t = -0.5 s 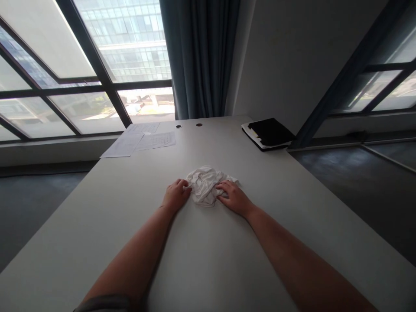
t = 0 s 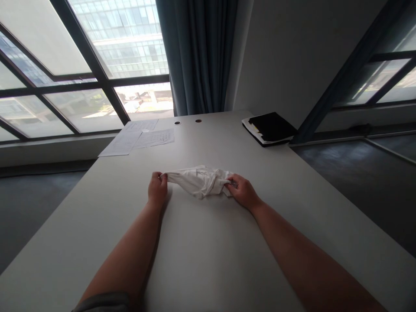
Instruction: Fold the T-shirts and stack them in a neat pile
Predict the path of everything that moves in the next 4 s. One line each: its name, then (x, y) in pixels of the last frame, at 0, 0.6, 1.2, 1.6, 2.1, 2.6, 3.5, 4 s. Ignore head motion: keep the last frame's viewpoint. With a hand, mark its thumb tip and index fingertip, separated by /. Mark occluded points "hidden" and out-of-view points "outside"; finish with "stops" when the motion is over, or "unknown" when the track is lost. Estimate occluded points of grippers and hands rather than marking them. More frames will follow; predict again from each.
white T-shirt: (203, 182) (206, 181) (214, 179) (208, 177) (201, 176) (198, 176) (199, 198) (215, 189)
left hand: (165, 175)/(163, 176) (193, 194)/(195, 185) (170, 179)/(172, 178) (195, 194)/(197, 187) (170, 178)/(172, 177) (184, 187)/(182, 183) (187, 189)/(185, 184) (197, 196)/(190, 181)
right hand: (225, 183)/(226, 183) (216, 196)/(211, 186) (254, 167)/(259, 167) (215, 200)/(207, 193) (232, 185)/(232, 186) (220, 194)/(215, 183) (217, 195)/(211, 188) (224, 204)/(230, 202)

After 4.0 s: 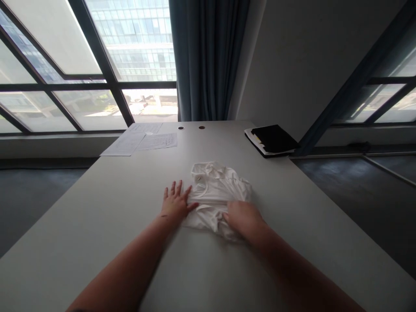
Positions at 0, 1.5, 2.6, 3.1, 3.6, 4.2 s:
white T-shirt: (216, 198) (198, 205) (197, 193) (194, 190) stops
left hand: (196, 203)/(190, 187) (166, 192)/(167, 184) (180, 174)/(180, 168) (178, 222)/(182, 217) (164, 201)/(164, 202) (178, 219)/(181, 212)
right hand: (224, 213)/(230, 212) (263, 185)/(254, 180) (217, 169)/(214, 166) (218, 228)/(215, 224) (230, 202)/(229, 203) (232, 201)/(228, 197)

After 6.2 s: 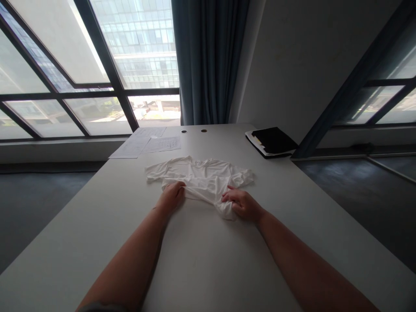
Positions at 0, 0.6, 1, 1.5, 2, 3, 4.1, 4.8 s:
white T-shirt: (202, 181) (203, 213) (192, 235) (201, 222) (203, 220) (207, 217) stops
left hand: (183, 189)/(186, 187) (155, 196)/(154, 196) (167, 192)/(168, 192) (166, 180)/(160, 175) (186, 175)/(184, 169) unknown
right hand: (232, 205)/(229, 206) (263, 224)/(260, 228) (222, 197)/(217, 192) (237, 180)/(237, 173) (249, 180)/(252, 181) (254, 177)/(254, 172) (259, 179)/(261, 177) (224, 174)/(223, 168)

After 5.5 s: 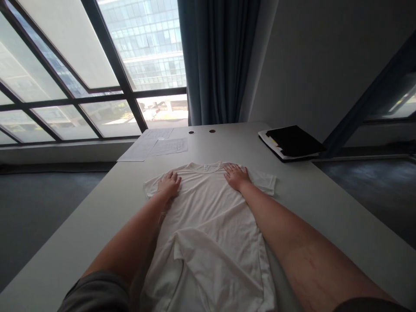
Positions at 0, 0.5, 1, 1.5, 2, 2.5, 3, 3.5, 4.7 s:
white T-shirt: (209, 224) (209, 223) (208, 228) (210, 232) (208, 228) (208, 215) (209, 216) (208, 226) (209, 249)
left hand: (180, 178)/(177, 173) (154, 191)/(153, 183) (150, 190)/(147, 182) (174, 215)/(176, 201) (167, 187)/(166, 179) (167, 175)/(162, 171) (172, 257)/(176, 241) (142, 266)/(142, 265) outside/(185, 286)
right hand: (225, 174)/(224, 166) (225, 173)/(225, 167) (232, 177)/(229, 173) (254, 224)/(247, 209) (254, 189)/(252, 181) (251, 175)/(252, 170) (246, 268)/(244, 252) (294, 281)/(289, 277) (261, 298)/(253, 263)

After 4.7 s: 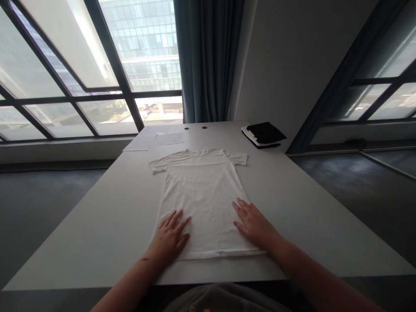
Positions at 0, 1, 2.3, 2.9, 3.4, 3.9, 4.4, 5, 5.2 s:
left hand: (184, 234)/(189, 219) (192, 156)/(190, 153) (158, 167)/(154, 164) (155, 167)/(150, 165) (158, 169)/(153, 166) (159, 169)/(152, 166) (160, 170)/(154, 167) (154, 165)/(152, 165) (153, 164)/(152, 165)
right hand: (237, 221)/(233, 205) (203, 156)/(205, 152) (214, 152)/(218, 149) (248, 159)/(252, 159) (246, 154)/(249, 150) (230, 155)/(226, 151) (220, 164)/(218, 160) (220, 162)/(219, 163) (217, 163)/(217, 162)

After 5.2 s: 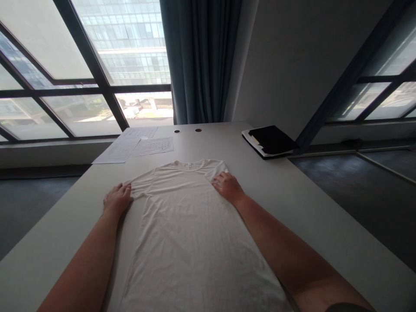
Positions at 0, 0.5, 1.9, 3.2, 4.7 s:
white T-shirt: (192, 224) (192, 225) (196, 226) (198, 231) (200, 227)
left hand: (129, 186)/(128, 184) (128, 186)/(129, 184) (130, 182)/(125, 183) (168, 195)/(165, 185) (170, 171)/(165, 166)
right hand: (214, 183)/(214, 180) (218, 175)/(218, 169) (243, 188)/(240, 181) (237, 190)/(232, 185) (234, 194)/(228, 185)

